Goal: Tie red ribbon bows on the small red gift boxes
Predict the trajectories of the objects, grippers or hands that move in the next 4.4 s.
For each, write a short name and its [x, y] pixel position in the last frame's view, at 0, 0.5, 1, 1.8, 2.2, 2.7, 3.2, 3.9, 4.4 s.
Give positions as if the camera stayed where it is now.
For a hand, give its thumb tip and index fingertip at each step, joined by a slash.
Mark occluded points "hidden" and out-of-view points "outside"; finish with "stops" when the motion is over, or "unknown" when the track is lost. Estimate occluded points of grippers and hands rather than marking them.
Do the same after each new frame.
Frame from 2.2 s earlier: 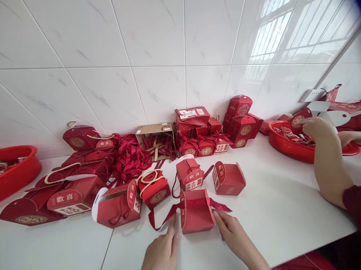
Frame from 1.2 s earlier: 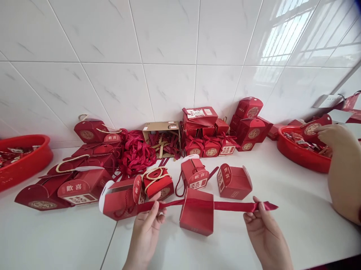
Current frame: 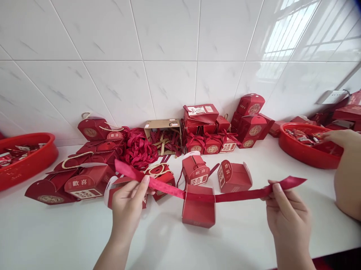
small red gift box: [199, 206] [201, 213] [201, 213] [199, 213] [199, 212] [199, 206] [201, 207] [198, 214] [199, 213]
red satin ribbon: [200, 197] [203, 196] [203, 198] [201, 178] [198, 177] [199, 196] [201, 201] [197, 208] [198, 208]
right hand: [273, 185]/[271, 182] [237, 161]/[234, 161] [236, 162]/[233, 166] [214, 178]/[203, 181] [216, 180]/[200, 180] [250, 201]/[244, 197] [252, 205]/[244, 198] [210, 210]/[209, 197] [210, 205]/[225, 214]

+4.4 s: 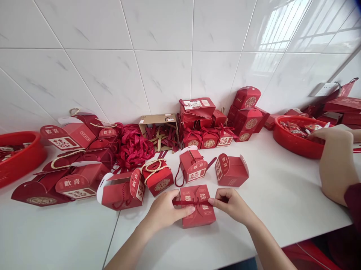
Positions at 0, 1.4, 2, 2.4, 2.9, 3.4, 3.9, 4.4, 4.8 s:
red satin ribbon: [196, 202] [197, 201] [191, 197] [196, 194] [199, 197] [200, 195] [196, 196] [197, 199] [197, 207]
left hand: [193, 207]/[188, 201] [185, 201]/[186, 187] [174, 197]/[174, 199] [200, 186]/[206, 188] [194, 200]/[196, 190] [192, 204]/[192, 207] [189, 198]/[192, 201] [191, 198]/[192, 198] [189, 199]/[190, 203]
right hand: [208, 198]/[222, 206] [204, 195]/[199, 201] [201, 197]/[198, 200] [198, 203]/[194, 207] [199, 200]/[207, 218] [201, 196]/[205, 196] [198, 202]/[195, 204] [200, 198]/[196, 208] [211, 203]/[206, 200]

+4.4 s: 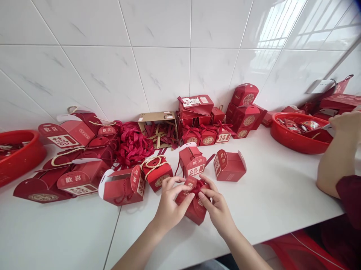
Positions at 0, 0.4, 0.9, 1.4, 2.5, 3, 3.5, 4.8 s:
red satin ribbon: [196, 192] [197, 199] [195, 199] [194, 199] [189, 205] [194, 205] stops
left hand: [191, 192]/[192, 191] [189, 192]/[189, 196] [186, 194]/[192, 192] [185, 194]/[191, 194] [184, 190]/[189, 192] [188, 196]/[190, 199] [195, 196]/[187, 198] [196, 199]/[179, 201]
right hand: [199, 191]/[195, 201] [210, 195]/[205, 193] [211, 206]/[208, 196] [205, 204]/[199, 194] unknown

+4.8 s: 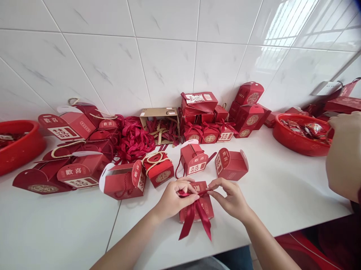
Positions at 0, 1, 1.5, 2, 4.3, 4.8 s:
small red gift box: [196, 203] [195, 205] [199, 200] [224, 153] [194, 122] [194, 122]
red satin ribbon: [195, 200] [194, 202] [199, 194] [238, 146] [194, 115] [194, 115]
red satin ribbon: hidden hidden hidden hidden [276, 187] [290, 179]
left hand: [197, 196]/[180, 198] [195, 198]/[176, 196] [195, 191]/[184, 199] [182, 189]/[186, 183] [192, 190]/[192, 191] [188, 148]/[188, 154]
right hand: [210, 191]/[210, 190] [212, 192]/[220, 198] unknown

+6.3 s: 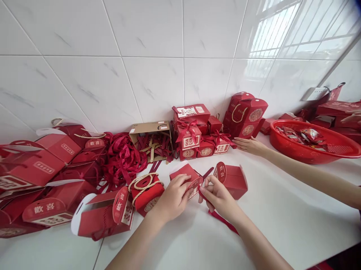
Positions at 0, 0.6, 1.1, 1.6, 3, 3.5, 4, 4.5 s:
small red gift box with cord handles: [187, 182] [189, 189] [196, 206] [194, 211] [194, 220] [196, 225] [205, 235] [206, 232]
red satin ribbon: [219, 217] [211, 212] [207, 221] [206, 226] [219, 249] [219, 243] [222, 246] [207, 218]
left hand: [192, 190]/[198, 183] [196, 198]/[201, 192] [196, 236]/[203, 241] [204, 213]/[205, 227] [189, 199]/[185, 193] [189, 200]/[187, 200] [191, 216]/[189, 213] [157, 225]/[155, 231]
right hand: [201, 186]/[207, 190] [202, 192]/[208, 194] [204, 213]/[198, 210] [203, 218]/[198, 212] [197, 200]/[198, 214] [194, 203]/[194, 215] [192, 208]/[196, 220] [231, 211]/[228, 207]

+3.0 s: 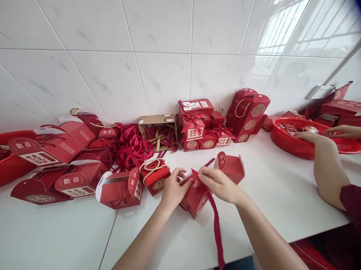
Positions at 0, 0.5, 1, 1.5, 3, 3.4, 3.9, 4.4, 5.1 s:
small red gift box with cord handles: [195, 195] [196, 199] [204, 205] [205, 203] [205, 204] [197, 201] stops
red satin ribbon: [215, 210] [215, 211] [218, 211] [206, 196] [210, 200] [200, 195] [198, 195] stops
left hand: [191, 179]/[187, 174] [191, 179]/[189, 180] [193, 189]/[191, 188] [163, 199]/[161, 204] [189, 194]/[181, 203] [179, 194]/[169, 204] [179, 192]/[173, 203] [180, 193]/[174, 204] [173, 214]/[171, 225]
right hand: [198, 175]/[199, 186] [195, 180]/[196, 190] [194, 184]/[197, 193] [227, 186]/[225, 185] [223, 198]/[230, 206] [216, 189]/[220, 197] [215, 194]/[220, 201] [213, 197]/[220, 206] [226, 199]/[225, 212]

